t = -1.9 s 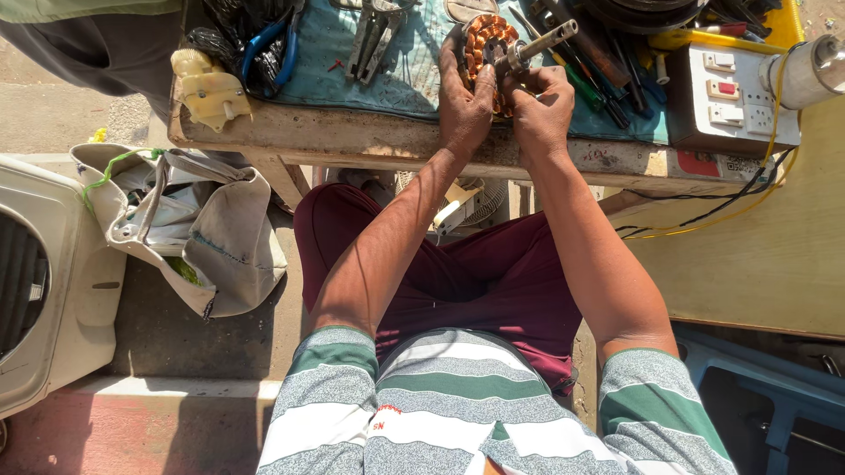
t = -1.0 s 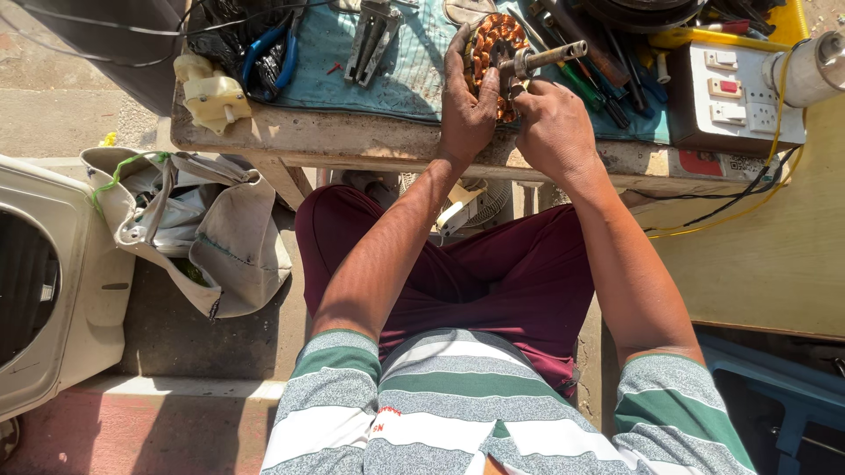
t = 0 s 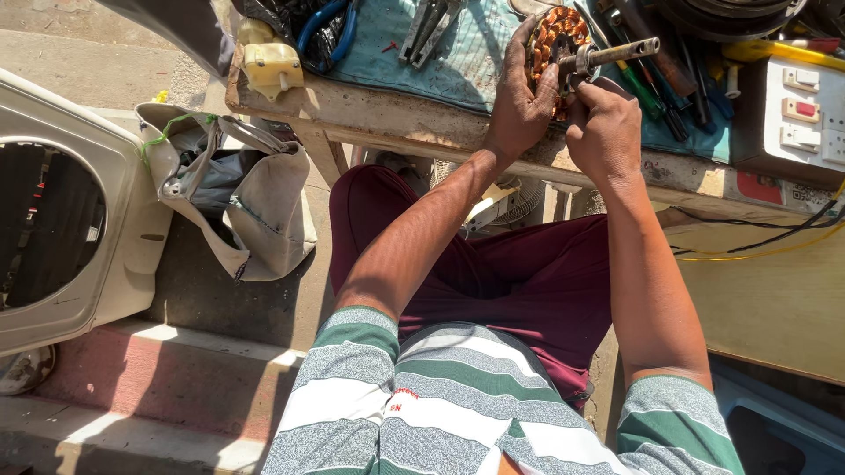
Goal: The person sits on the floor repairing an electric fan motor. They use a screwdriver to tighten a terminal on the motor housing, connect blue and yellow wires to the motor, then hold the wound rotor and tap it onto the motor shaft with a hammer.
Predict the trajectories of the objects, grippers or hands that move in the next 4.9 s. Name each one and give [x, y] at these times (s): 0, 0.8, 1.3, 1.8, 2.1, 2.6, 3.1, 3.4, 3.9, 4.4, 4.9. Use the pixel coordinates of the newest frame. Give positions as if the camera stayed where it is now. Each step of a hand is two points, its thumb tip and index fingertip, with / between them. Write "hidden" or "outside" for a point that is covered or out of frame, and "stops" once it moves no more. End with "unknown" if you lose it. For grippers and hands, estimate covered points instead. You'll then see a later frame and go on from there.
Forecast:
copper-wound motor stator with wires: [557, 58] [560, 71] [563, 68] [539, 63] [535, 58] [536, 37] [547, 34] [552, 32] [546, 28] [554, 22] [549, 12]
metal motor shaft: [614, 54] [615, 66] [616, 67] [585, 43] [559, 45] [564, 47] [588, 55] [591, 58] [584, 56] [588, 55] [591, 50]
blue-headed hammer: [654, 46] [654, 46] [654, 46] [654, 46] [627, 7] [700, 30] [696, 114] [829, 182] outside outside [670, 143]
left hand: [552, 68]/[532, 19] [550, 78]/[534, 30] [551, 76]/[536, 26] [532, 59]/[507, 26] [507, 50]/[498, 23] [504, 18]/outside [531, 15]/outside [536, 13]/outside [534, 10]/outside [537, 2]/outside [536, 3]/outside
right hand: [576, 106]/[573, 103] [583, 118]/[574, 110] [585, 144]/[573, 120] [669, 99]/[662, 79] [611, 55]/[644, 34] [678, 95]/[662, 102] [676, 179]/[683, 178] [699, 195]/[704, 187] [745, 249]/[733, 222] [699, 231]/[713, 206] [663, 202]/[674, 193]

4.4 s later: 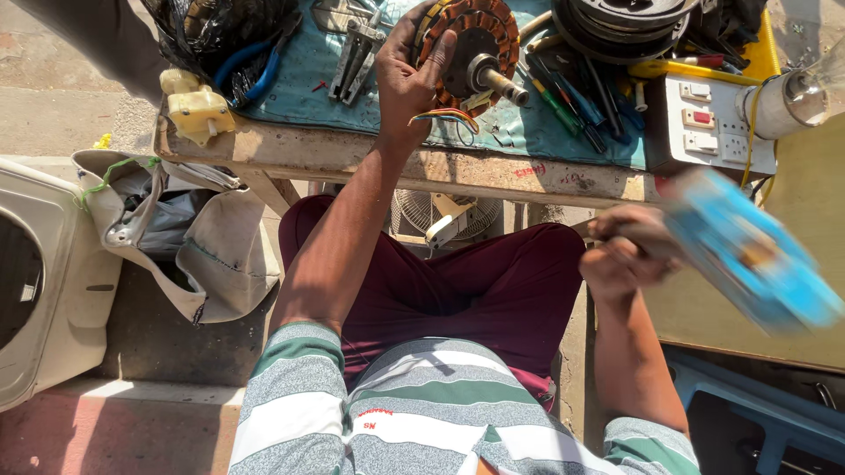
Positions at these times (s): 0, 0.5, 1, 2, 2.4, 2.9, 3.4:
copper-wound motor stator with wires: [466, 55] [460, 47] [446, 55] [456, 59] [459, 47] [467, 50] [485, 67]
metal motor shaft: [500, 83] [503, 79] [482, 81] [488, 88] [490, 78] [495, 70] [508, 83]
blue-headed hammer: [720, 244] [567, 163] [665, 202] [607, 175] [684, 221] [837, 379] [603, 160]
left hand: [448, 39]/[443, 8] [447, 40]/[439, 10] [438, 41]/[431, 10] [444, 37]/[440, 9] [448, 30]/[444, 1] [451, 24]/outside [463, 41]/[464, 17]
right hand: [613, 236]/[624, 212] [582, 212]/[593, 202] [624, 236]/[621, 225] [593, 225]/[602, 220] [612, 245]/[620, 225] [664, 309]/[670, 258] [588, 204]/[596, 203]

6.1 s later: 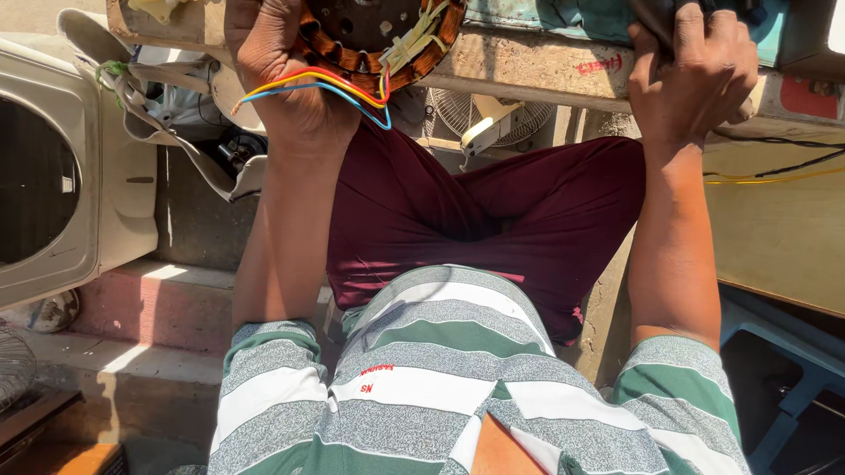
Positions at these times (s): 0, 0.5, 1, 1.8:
copper-wound motor stator with wires: [376, 20] outside [290, 3] [274, 63]
blue-headed hammer: [656, 16] outside stops
left hand: outside outside [196, 7]/outside [179, 63]/[183, 15]
right hand: [647, 46]/[679, 17] [649, 33]/[682, 6] outside outside

